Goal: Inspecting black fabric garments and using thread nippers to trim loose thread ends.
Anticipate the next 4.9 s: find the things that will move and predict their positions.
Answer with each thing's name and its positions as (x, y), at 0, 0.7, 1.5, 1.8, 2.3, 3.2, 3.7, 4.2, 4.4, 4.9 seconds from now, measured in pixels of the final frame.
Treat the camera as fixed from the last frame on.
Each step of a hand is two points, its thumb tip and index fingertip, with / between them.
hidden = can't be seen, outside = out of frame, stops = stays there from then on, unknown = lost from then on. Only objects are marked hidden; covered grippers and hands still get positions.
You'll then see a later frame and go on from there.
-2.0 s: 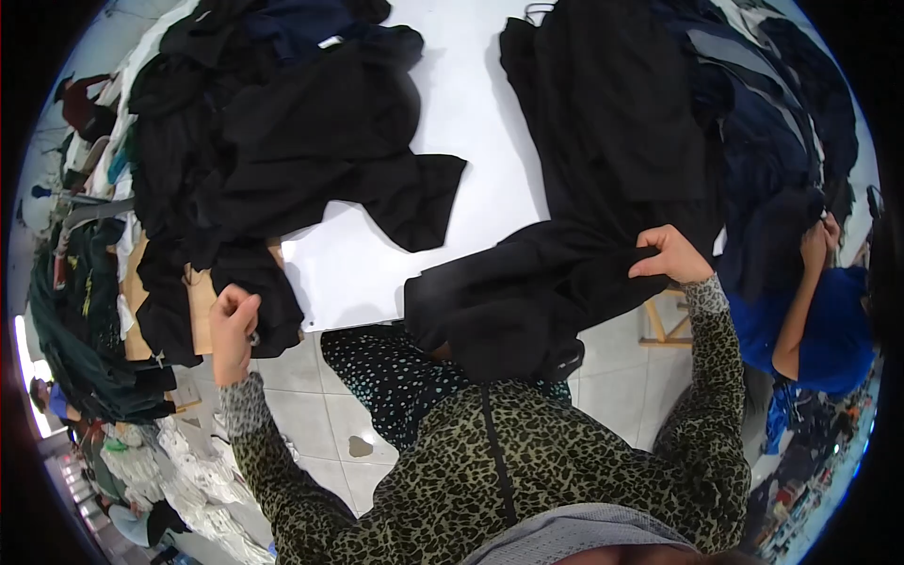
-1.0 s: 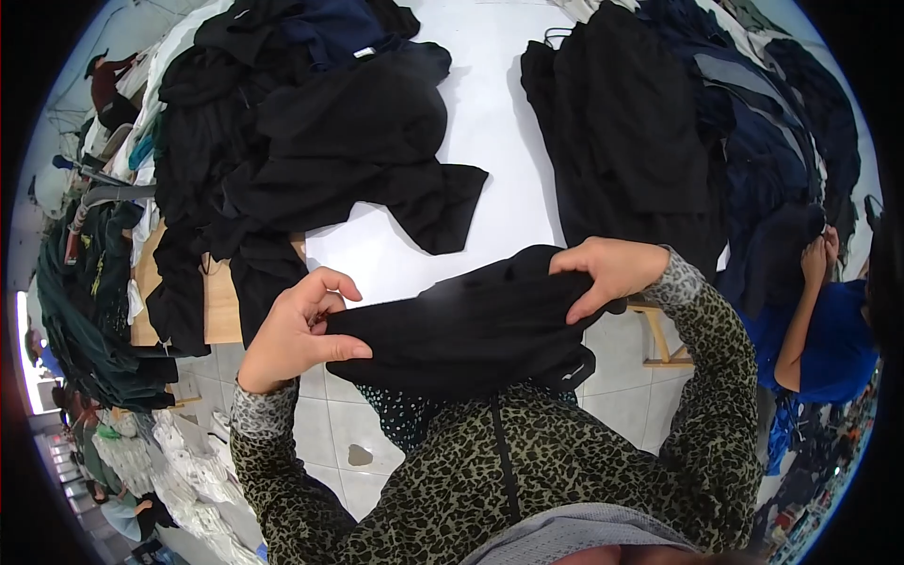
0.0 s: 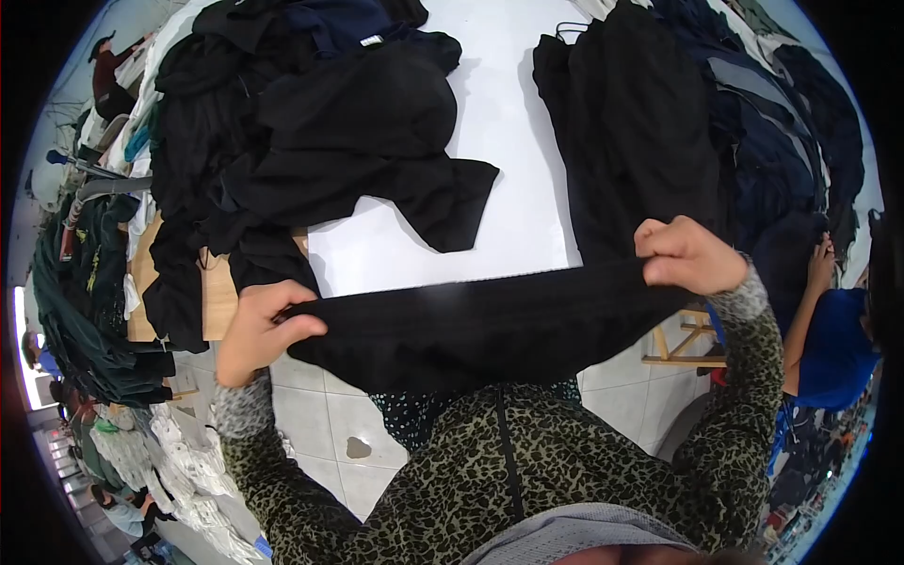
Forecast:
black trousers: (473, 329) (491, 324) (492, 328) (521, 333) (502, 308) (496, 299) (494, 297) (488, 306) (495, 309) (515, 296)
left hand: (321, 326)/(304, 305) (361, 305)/(351, 301) (371, 319)/(360, 315) (460, 367)/(453, 333) (444, 302)/(452, 274) (366, 327)/(368, 308) (356, 320)/(361, 306) (353, 319)/(347, 302) (379, 330)/(375, 307) (490, 305)/(492, 270)
right hand: (642, 283)/(651, 277) (628, 272)/(634, 285) (619, 315)/(614, 298) (620, 325)/(617, 325) (559, 344)/(565, 330) (593, 291)/(623, 271) (606, 293)/(636, 273) (629, 302)/(656, 283) (610, 309)/(632, 284) (524, 297)/(531, 248)

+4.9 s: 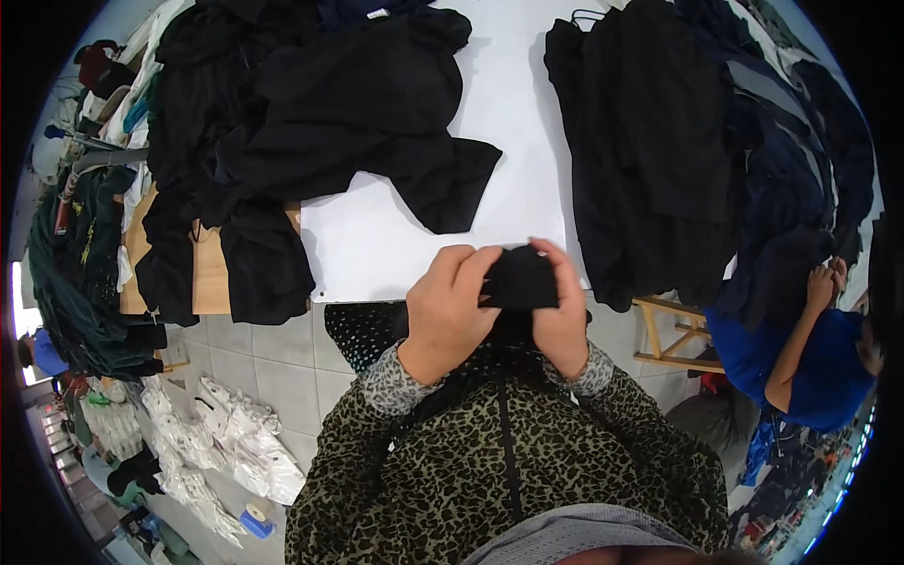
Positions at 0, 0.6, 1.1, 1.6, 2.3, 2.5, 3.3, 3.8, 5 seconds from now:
black trousers: (518, 287) (502, 293) (491, 297) (491, 294) (461, 249) (458, 251) (481, 257) (473, 253) (482, 252)
left hand: (492, 294)/(496, 258) (373, 314)/(373, 293) (352, 320)/(352, 299) (354, 319)/(354, 290) (366, 193)/(355, 181) (385, 196)/(374, 177) (397, 306)/(398, 295) (406, 300)/(406, 294) (441, 295)/(444, 286)
right hand: (528, 288)/(539, 238) (646, 258)/(668, 237) (651, 268)/(668, 247) (651, 267)/(661, 247) (540, 183)/(544, 152) (529, 264)/(519, 226) (586, 261)/(598, 264) (578, 259)/(587, 258) (533, 277)/(554, 247)

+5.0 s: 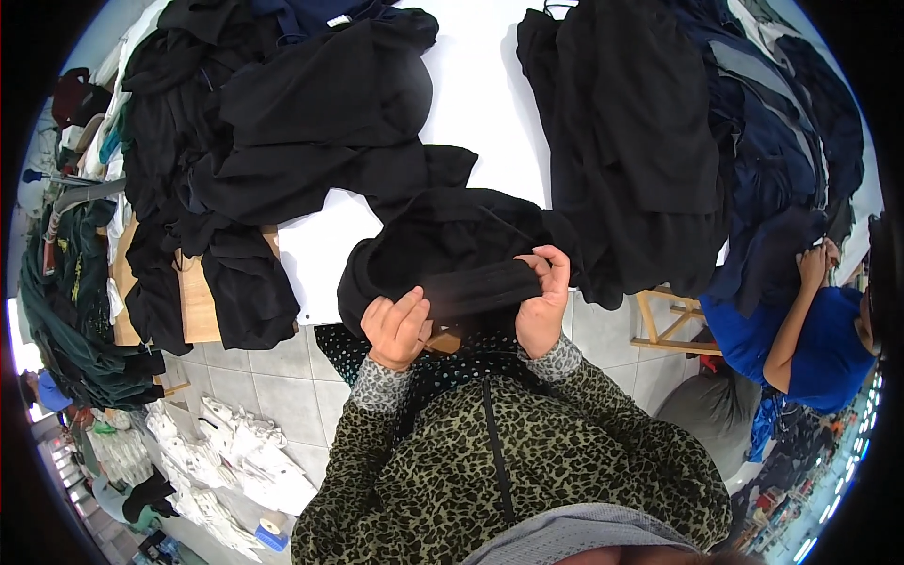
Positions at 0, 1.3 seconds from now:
right hand: (514, 281)/(533, 250) (518, 284)/(534, 275)

